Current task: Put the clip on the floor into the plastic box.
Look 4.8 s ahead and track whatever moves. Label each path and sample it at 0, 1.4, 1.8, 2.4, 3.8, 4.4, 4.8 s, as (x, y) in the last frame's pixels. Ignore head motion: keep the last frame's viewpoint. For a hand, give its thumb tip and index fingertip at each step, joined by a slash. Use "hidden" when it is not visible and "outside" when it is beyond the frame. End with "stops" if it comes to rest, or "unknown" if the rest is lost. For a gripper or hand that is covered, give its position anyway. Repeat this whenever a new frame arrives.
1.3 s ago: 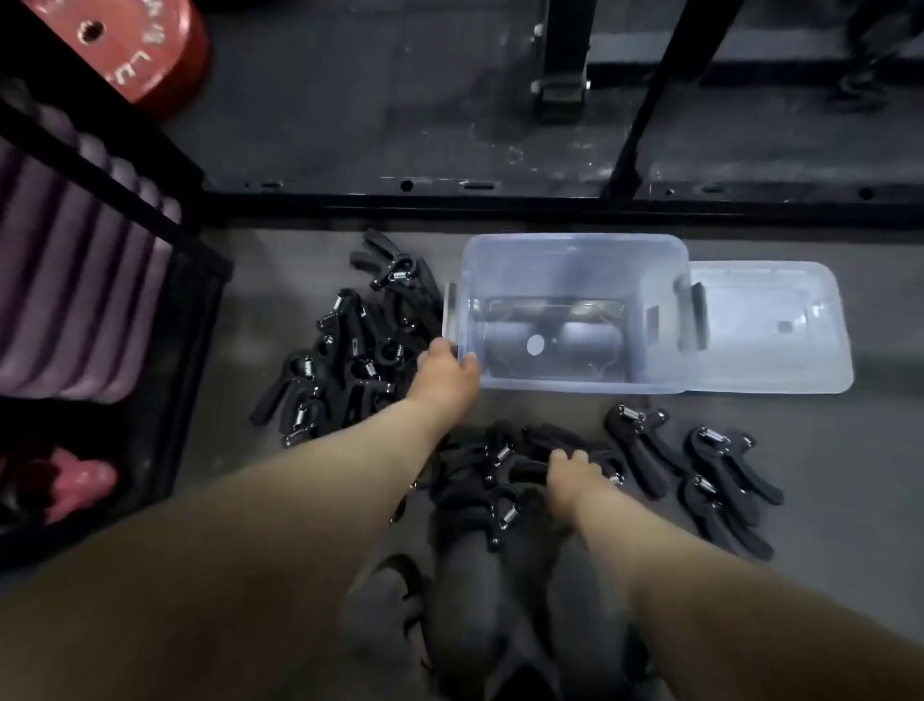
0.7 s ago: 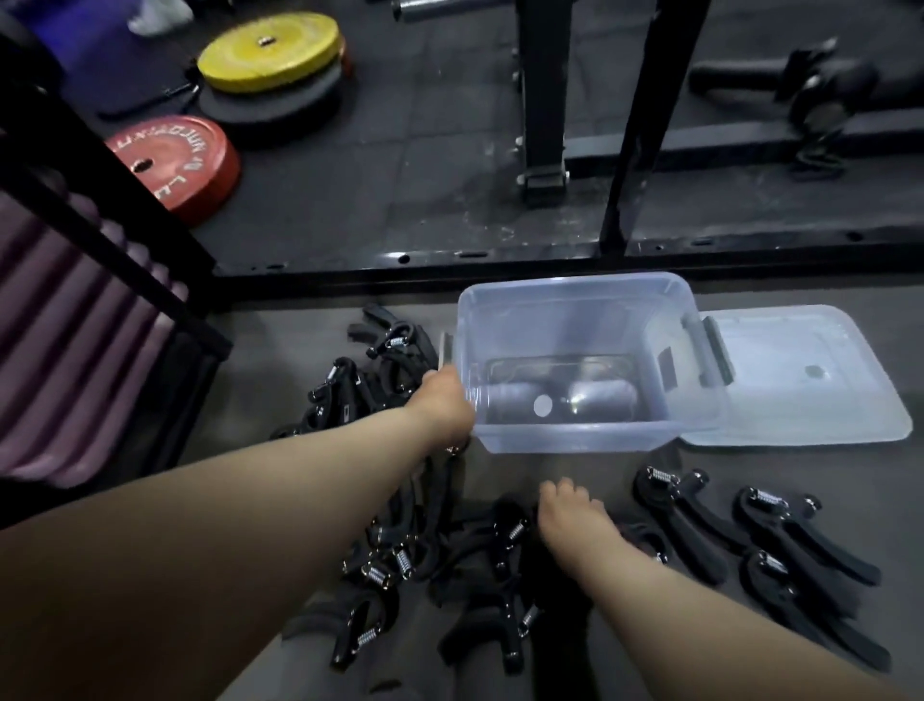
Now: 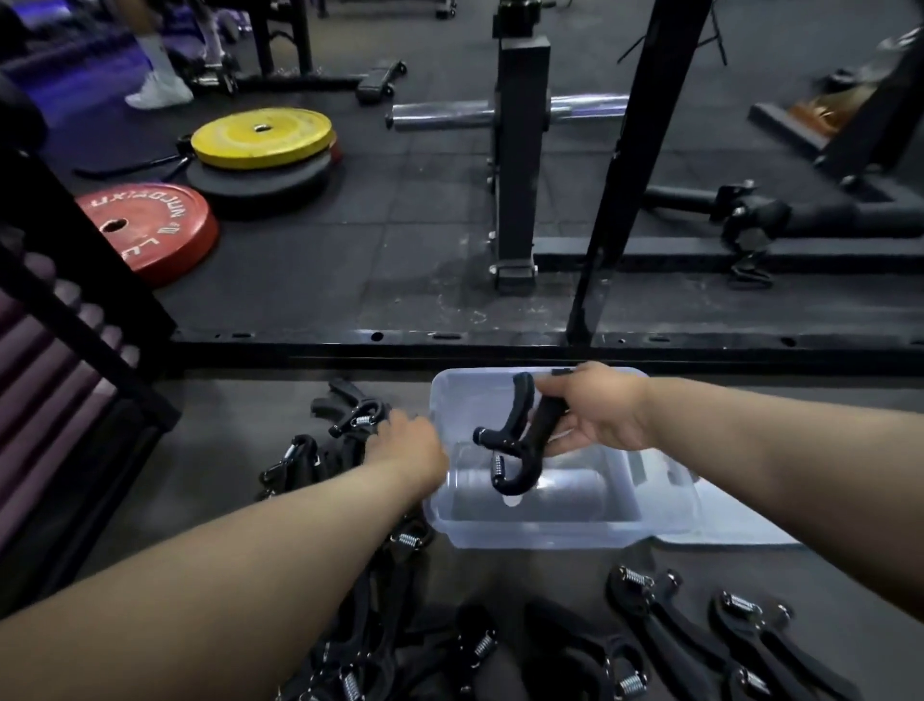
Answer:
black hand grip clip: (520, 441) (493, 463) (492, 478) stops
black hand grip clip: (592, 658) (592, 658) (592, 658) (592, 658) (556, 657) (566, 458) (548, 454)
left hand: (436, 443)/(421, 433) (436, 437)/(436, 443) (436, 435)/(434, 441) (434, 437)/(427, 436) (432, 436)/(431, 399) stops
right hand: (535, 386)/(533, 408) (508, 470)/(507, 471) (520, 496)/(518, 503) (506, 477)/(496, 472) (504, 598)/(511, 575) (579, 443)/(574, 453) (560, 423)/(557, 441)

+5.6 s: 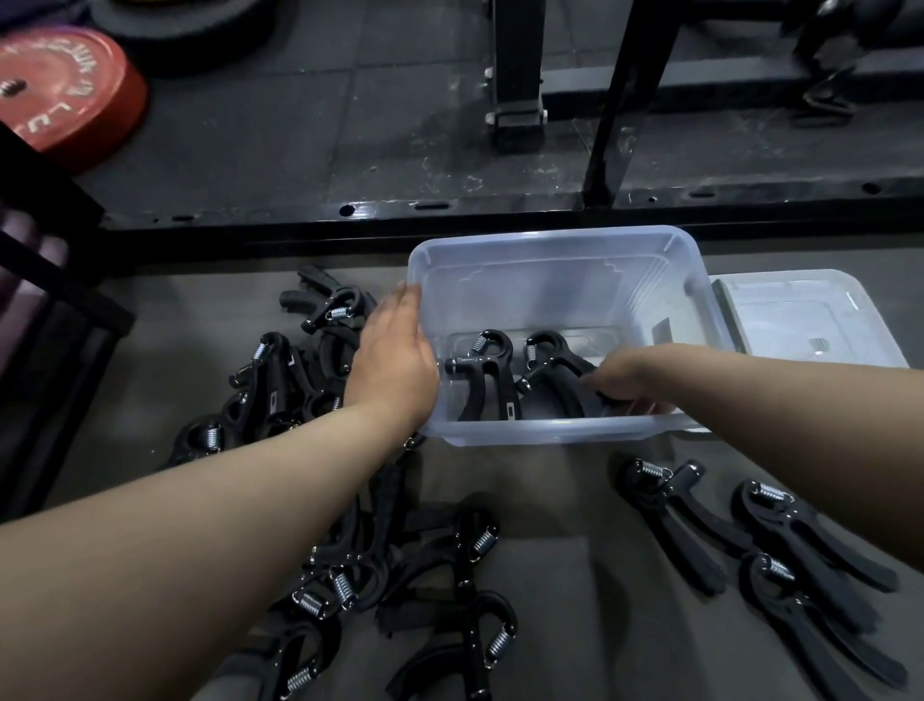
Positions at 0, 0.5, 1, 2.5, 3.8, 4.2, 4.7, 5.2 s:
black hand grip clip: (556, 371) (548, 369) (545, 349) stops
black hand grip clip: (377, 543) (377, 543) (377, 543) (377, 543) (512, 347) (480, 361) (478, 363) (479, 356)
left hand: (412, 322)/(408, 278) (413, 325)/(408, 277) (413, 326)/(408, 280) (330, 515)/(353, 496) (420, 341)/(419, 290) (419, 342)/(419, 286) (416, 345)/(419, 287) (409, 338)/(397, 287)
right hand: (584, 388)/(601, 410) (581, 397)/(584, 401) (524, 376)/(536, 385) (393, 358)/(413, 294) (534, 355)/(530, 361) (504, 377)/(495, 393) (502, 389)/(506, 389) (401, 299)/(412, 256)

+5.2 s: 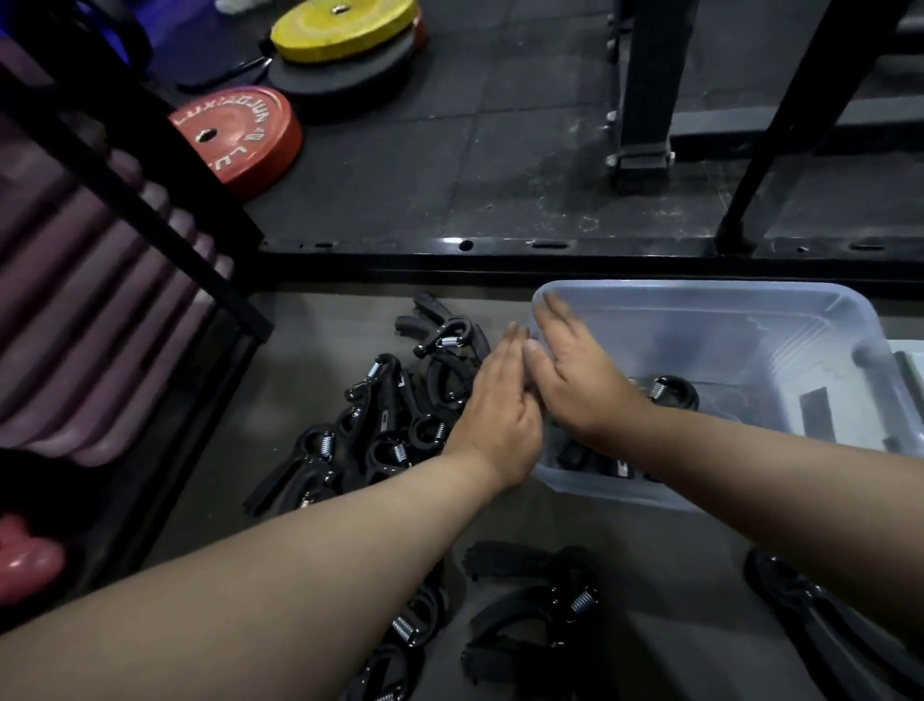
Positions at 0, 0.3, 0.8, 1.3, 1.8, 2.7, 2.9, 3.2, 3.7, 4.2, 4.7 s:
black hand grip clip: (383, 396) (383, 396) (384, 387) (391, 386) (459, 314) (690, 417) (677, 415) (670, 417) (669, 436) (662, 396) (662, 396)
left hand: (532, 378)/(522, 326) (440, 394)/(440, 374) (420, 419)/(377, 409) (411, 397)/(390, 399) (473, 330)/(466, 336) (550, 390)/(555, 325) (546, 392)/(555, 324) (544, 396)/(554, 325) (543, 390)/(543, 321) (446, 404)/(430, 376) (453, 358)/(459, 348)
right hand: (528, 339)/(540, 297) (495, 376)/(516, 318) (491, 379)/(511, 318) (493, 379)/(514, 316) (507, 323)/(499, 334) (700, 429)/(697, 434) (686, 425)/(681, 430) (679, 439)/(691, 426) (653, 383)/(671, 359) (499, 366)/(516, 310) (497, 371)/(505, 316)

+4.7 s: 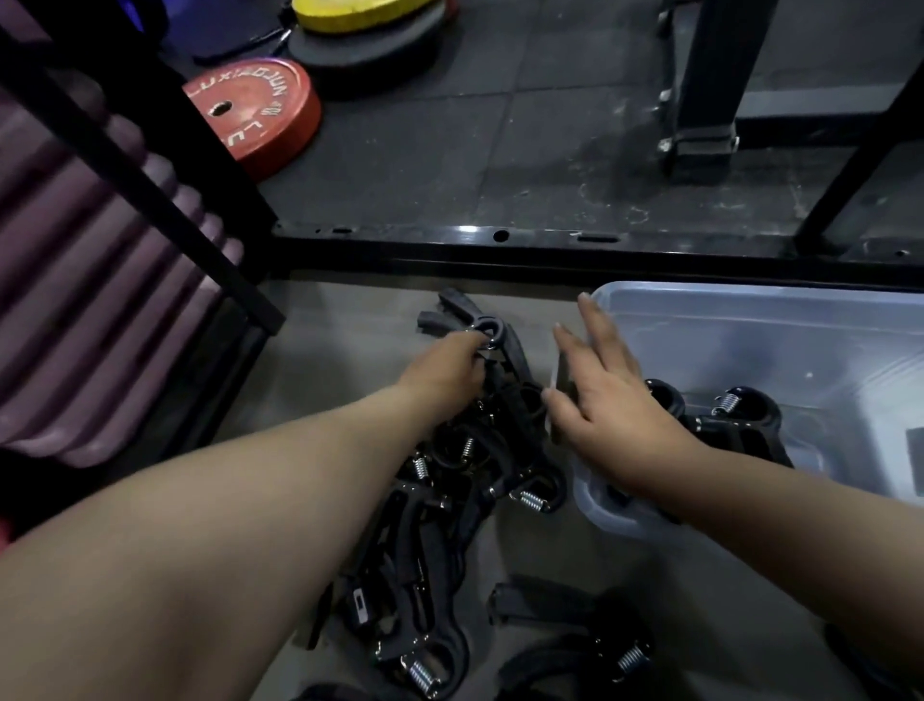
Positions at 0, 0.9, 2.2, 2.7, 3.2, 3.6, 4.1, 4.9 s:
black hand grip clip: (465, 322) (471, 349) (817, 415) (696, 433) (693, 443) (704, 454) stops
black hand grip clip: (524, 451) (524, 451) (524, 451) (524, 451) (524, 451) (524, 451) (524, 451) (489, 458)
left hand: (484, 364)/(490, 352) (467, 351)/(459, 354) (623, 358)/(615, 325) (604, 395)/(604, 334) (609, 402)/(608, 340) (592, 401)/(601, 341) (448, 448)/(449, 422) (452, 462)/(461, 436)
right hand: (544, 387)/(554, 320) (543, 386)/(550, 324) (773, 397)/(788, 418) (699, 456)/(699, 459) (670, 460)/(693, 435) (659, 377)/(660, 366) (547, 398)/(556, 326) (543, 397)/(555, 326)

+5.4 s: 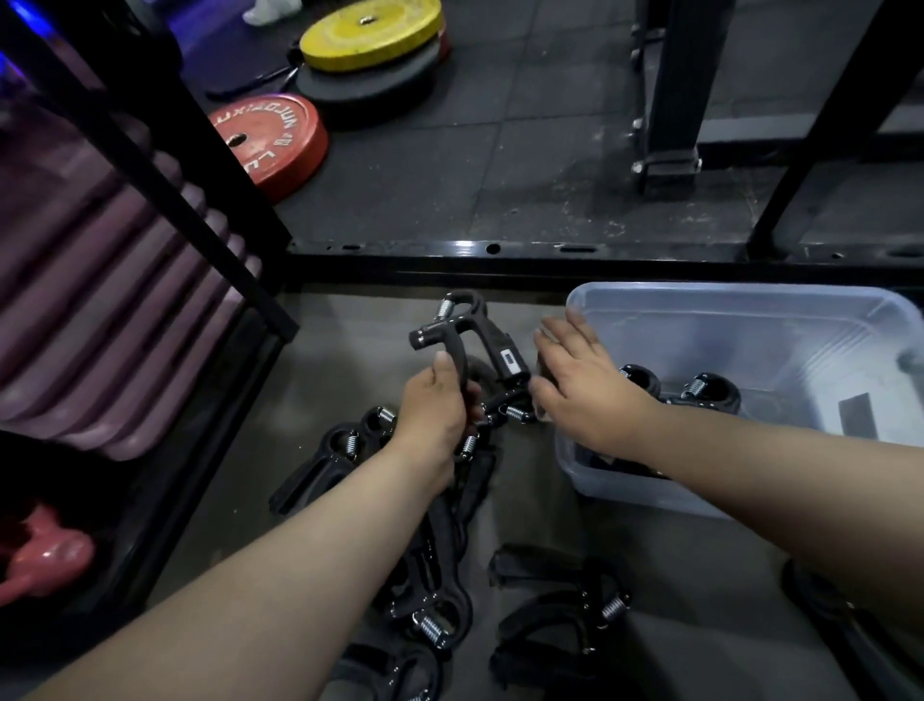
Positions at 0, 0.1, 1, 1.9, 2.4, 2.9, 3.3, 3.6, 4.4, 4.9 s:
black hand grip clip: (465, 335) (485, 320) (722, 410) (712, 418) (708, 398) stops
black hand grip clip: (505, 397) (505, 397) (505, 397) (505, 397) (505, 397) (505, 397) (505, 359) (500, 358) (438, 341) (458, 343)
left hand: (442, 352)/(480, 375) (457, 338)/(495, 363) (575, 382)/(579, 324) (575, 382)/(581, 324) (554, 370)/(538, 337) (468, 415)/(466, 407) (526, 412)/(517, 362) (514, 405)/(519, 374) (417, 322)/(434, 336) (435, 298)/(456, 331)
right hand: (532, 370)/(534, 328) (554, 333)/(538, 316) (743, 414)/(748, 428) (737, 438)/(720, 451) (608, 350)/(604, 307) (532, 372)/(535, 317) (532, 374)/(534, 321) (532, 373)/(534, 320) (532, 374)/(536, 323) (538, 353)/(534, 326)

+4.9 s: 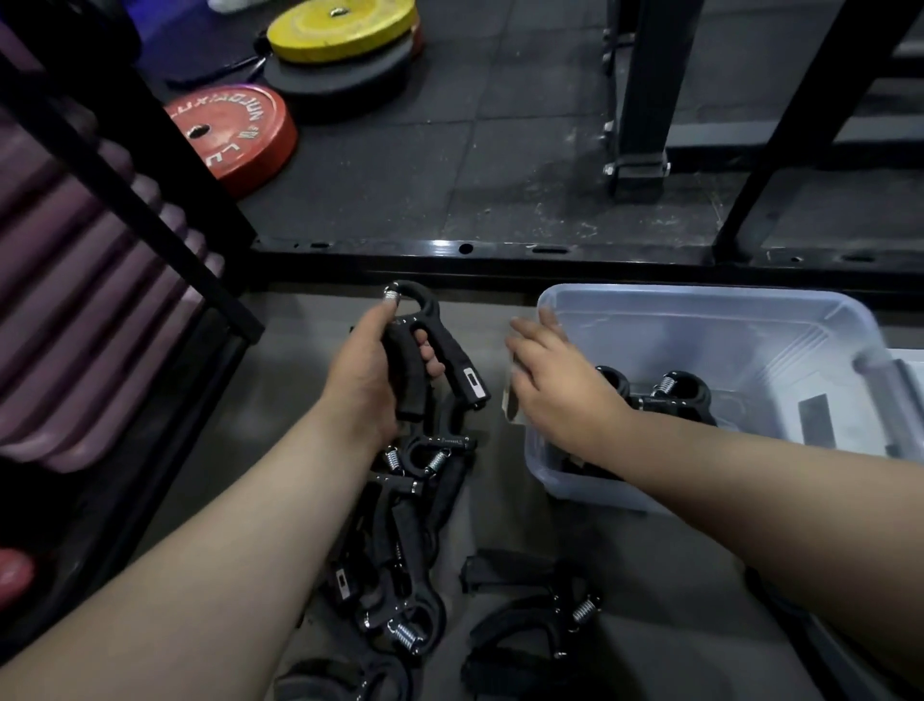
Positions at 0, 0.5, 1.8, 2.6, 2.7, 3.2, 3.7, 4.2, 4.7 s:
black hand grip clip: (423, 347) (610, 329) (598, 404) (601, 391) stops
black hand grip clip: (439, 434) (439, 434) (439, 434) (439, 434) (439, 434) (431, 424) (440, 406) (393, 348) (573, 284)
left hand: (402, 299)/(424, 333) (512, 307)/(537, 312) (532, 364)/(532, 329) (528, 367)/(522, 329) (503, 372)/(495, 331) (448, 448)/(414, 419) (462, 420)/(444, 386) (355, 290)/(372, 350) (495, 230)/(540, 300)
right hand: (508, 356)/(505, 327) (617, 319)/(614, 317) (612, 428)/(634, 407) (536, 359)/(535, 315) (516, 364)/(526, 311) (497, 381)/(510, 324) (497, 382)/(512, 322) (494, 370)/(507, 325) (573, 314)/(589, 306)

